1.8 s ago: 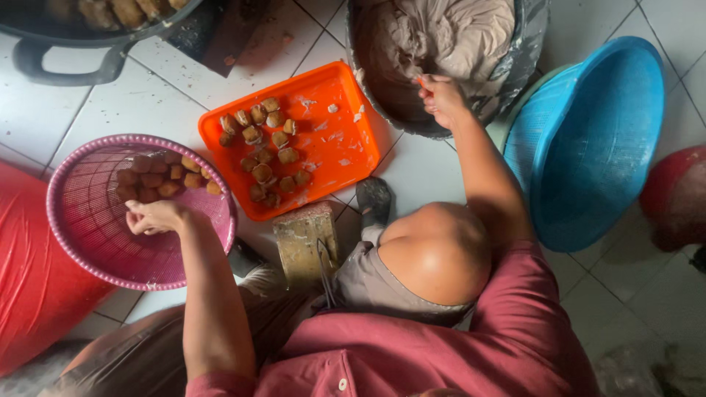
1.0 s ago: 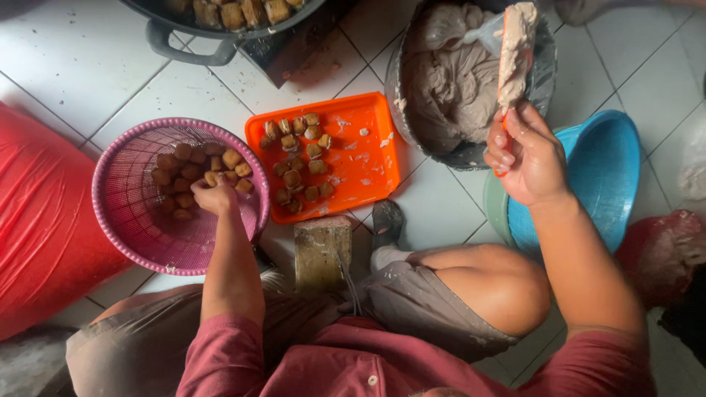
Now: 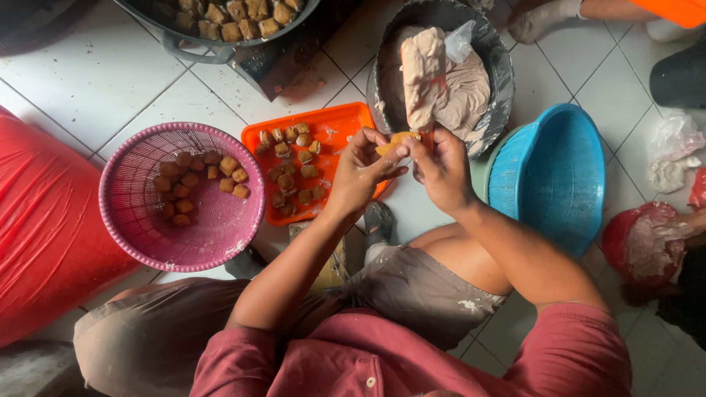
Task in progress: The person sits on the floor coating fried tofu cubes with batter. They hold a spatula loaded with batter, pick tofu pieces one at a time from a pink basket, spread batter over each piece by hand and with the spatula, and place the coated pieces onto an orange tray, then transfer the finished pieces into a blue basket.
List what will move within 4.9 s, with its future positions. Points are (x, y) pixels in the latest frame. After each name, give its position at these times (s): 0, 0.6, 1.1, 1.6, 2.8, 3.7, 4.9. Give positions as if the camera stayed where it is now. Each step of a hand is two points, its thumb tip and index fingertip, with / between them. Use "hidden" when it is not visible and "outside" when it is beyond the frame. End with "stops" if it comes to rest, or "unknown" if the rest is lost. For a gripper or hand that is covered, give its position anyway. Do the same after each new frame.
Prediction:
orange spatula: (424, 88) (391, 105) (395, 88) (394, 96) (452, 110) (433, 122) (414, 71)
fried tofu cube: (398, 143) (340, 97) (379, 96) (330, 100) (312, 148) stops
fried tofu cube: (226, 185) (226, 185) (226, 185) (226, 185) (226, 185) (208, 184) (382, 146)
left hand: (400, 153)/(388, 144) (330, 105)/(331, 104) (364, 142)/(345, 72) (339, 115)/(329, 90) (244, 193)/(188, 187) (195, 174)/(197, 174) (378, 154)/(380, 140)
right hand: (410, 140)/(404, 141) (411, 139)/(401, 157) (416, 117)/(416, 112) (412, 128)/(413, 119) (450, 124)/(444, 129) (442, 125)/(432, 131) (395, 136)/(399, 135)

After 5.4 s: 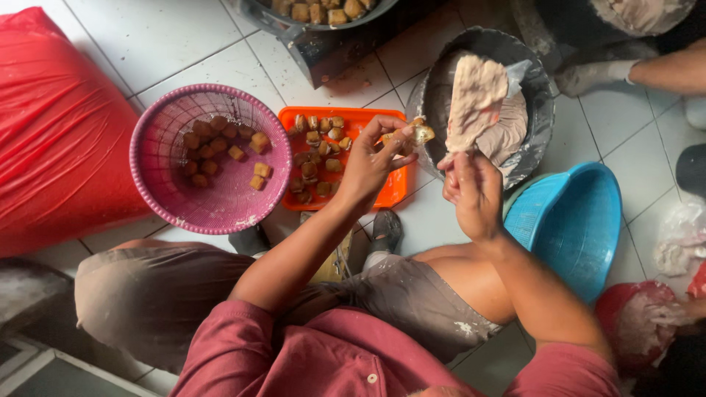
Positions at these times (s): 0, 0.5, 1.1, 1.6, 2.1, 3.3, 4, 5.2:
orange spatula: (472, 112) (454, 125) (465, 130) (456, 127) (555, 102) (477, 128) (516, 102) (449, 126)
fried tofu cube: (421, 132) (427, 137) (426, 124) (344, 81) (322, 151) (338, 155) stops
fried tofu cube: (263, 170) (263, 170) (263, 170) (263, 170) (263, 170) (247, 164) (472, 173) (432, 126)
left hand: (405, 134)/(404, 132) (412, 145)/(409, 102) (416, 146)/(419, 102) (348, 98)/(347, 82) (304, 117)/(317, 117) (240, 155)/(240, 151) (446, 191)/(473, 170) (414, 130)/(423, 105)
right hand: (460, 156)/(443, 168) (458, 158)/(455, 155) (468, 152)/(477, 146) (473, 152)/(478, 147) (557, 134)/(528, 139) (483, 148)/(471, 145) (485, 185)/(475, 170) (469, 160)/(460, 153)

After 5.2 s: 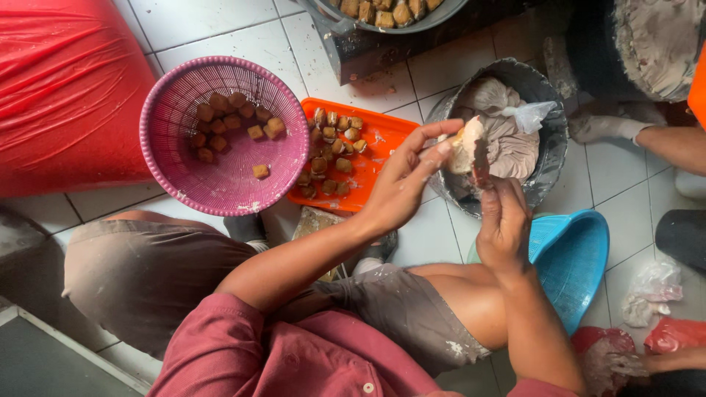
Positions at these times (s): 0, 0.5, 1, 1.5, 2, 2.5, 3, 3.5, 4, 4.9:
orange spatula: (477, 152) (501, 159) (519, 159) (548, 229) (498, 192) (479, 174) (482, 160) (570, 131) (522, 139) (474, 148)
fried tofu cube: (458, 149) (435, 132) (375, 110) (363, 126) (354, 138) stops
fried tofu cube: (260, 171) (260, 171) (260, 171) (260, 171) (258, 169) (256, 167) (253, 165) (399, 103) (467, 180) (451, 147)
left hand: (444, 151)/(457, 127) (435, 149)/(438, 100) (376, 126)/(377, 112) (320, 104)/(314, 93) (269, 173)/(266, 174) (279, 177)/(263, 178) (269, 156)/(261, 153) (406, 105)/(408, 91) (463, 175)/(460, 178) (448, 167)/(451, 138)
right hand: (490, 190)/(480, 181) (507, 188)/(520, 184) (521, 192)/(500, 194) (565, 213)/(540, 210) (498, 208)/(491, 200) (479, 172)/(473, 178) (490, 176)/(479, 175) (530, 165)/(533, 179) (476, 186)/(474, 181) (480, 187)/(463, 182)

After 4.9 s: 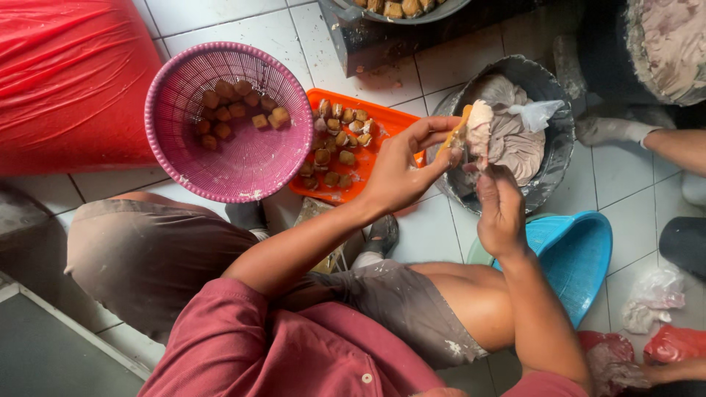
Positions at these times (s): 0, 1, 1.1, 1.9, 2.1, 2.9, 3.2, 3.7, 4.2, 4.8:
orange spatula: (481, 138) (532, 136) (539, 140) (578, 135) (562, 135) (536, 131) (530, 130) (527, 126) (470, 140) (480, 141)
fried tofu cube: (459, 132) (413, 108) (375, 133) hidden hidden hidden hidden hidden hidden hidden
fried tofu cube: (208, 142) (208, 142) (208, 142) (214, 142) (232, 129) (474, 161) (476, 168) (474, 175) (442, 130) (437, 122)
left hand: (455, 153)/(459, 125) (410, 124)/(404, 109) (389, 131)/(383, 129) (241, 132)/(223, 125) (235, 113)/(229, 110) (460, 168)/(459, 149) (463, 183)/(468, 160) (453, 161)/(461, 164) (438, 135)/(440, 133) (444, 142)/(438, 110)
right hand: (485, 176)/(469, 171) (530, 174)/(498, 176) (541, 176)/(506, 186) (549, 176)/(538, 167) (534, 179)/(526, 174) (474, 174)/(470, 171) (475, 180)/(471, 178) (491, 176)/(478, 176) (485, 173)/(453, 180) (494, 169)/(504, 157)

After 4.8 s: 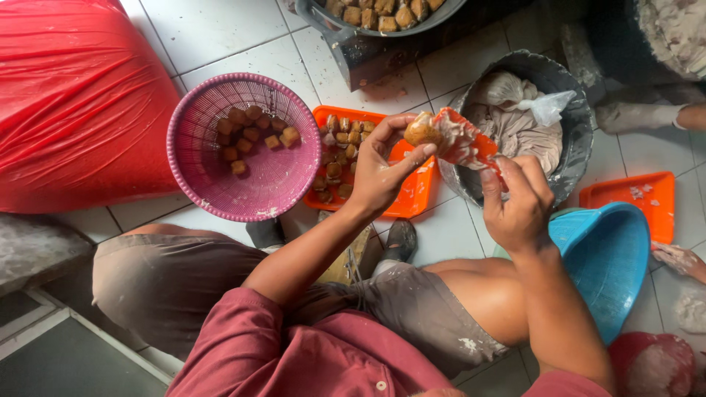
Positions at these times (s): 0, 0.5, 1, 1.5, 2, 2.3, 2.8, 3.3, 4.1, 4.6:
orange spatula: (469, 143) (523, 123) (572, 152) (500, 177) (498, 152) (562, 134) (532, 130) (503, 130) (533, 128) (463, 141)
fried tofu cube: (421, 131) (359, 164) hidden hidden hidden hidden hidden hidden hidden hidden
fried tofu cube: (238, 168) (238, 168) (238, 168) (251, 172) (264, 166) (284, 130) (464, 180) (471, 194) (465, 188) (441, 143)
left hand: (432, 149)/(424, 119) (359, 147)/(369, 150) (296, 114)/(271, 95) (274, 174)/(251, 153) (274, 164)/(272, 152) (287, 128)/(283, 112) (460, 185)/(458, 175) (463, 207)/(458, 194) (460, 185)/(464, 190) (436, 160)/(440, 137)
right hand: (485, 169)/(494, 157) (529, 163)/(494, 170) (565, 174)/(557, 170) (496, 172)/(492, 179) (503, 170)/(493, 168) (550, 160)/(543, 162) (469, 196)/(483, 174) (473, 199)/(477, 193) (486, 187)/(488, 187) (487, 187)/(472, 183)

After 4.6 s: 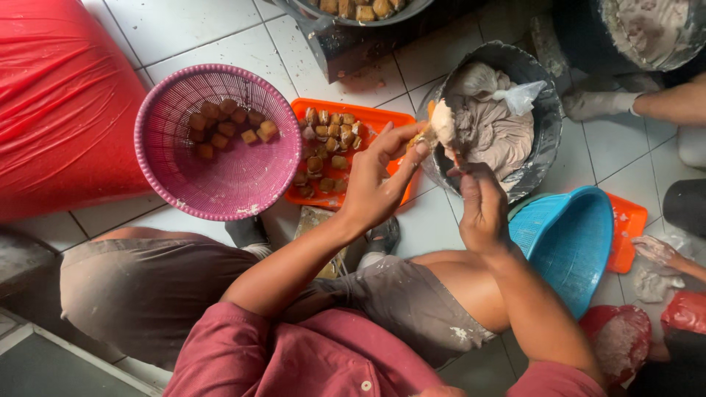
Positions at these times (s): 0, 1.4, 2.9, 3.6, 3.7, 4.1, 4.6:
orange spatula: (446, 132) (441, 149) (466, 142) (499, 121) (491, 120) (447, 144) (446, 139)
fried tofu cube: (427, 135) (397, 144) hidden hidden hidden hidden hidden
fried tofu cube: (249, 136) (249, 136) (256, 115) (433, 184) (432, 183) (409, 134) (417, 148)
left hand: (421, 151)/(424, 129) (386, 157)/(392, 133) (254, 104)/(254, 97) (435, 186)/(447, 156) (435, 186)/(447, 167) (407, 135)/(403, 133) (416, 174)/(417, 106)
right hand: (471, 177)/(455, 174) (463, 183)/(446, 196) (461, 193)/(460, 201) (463, 180)/(461, 178) (461, 178)/(457, 176) (466, 178)/(437, 194) (465, 169)/(459, 163)

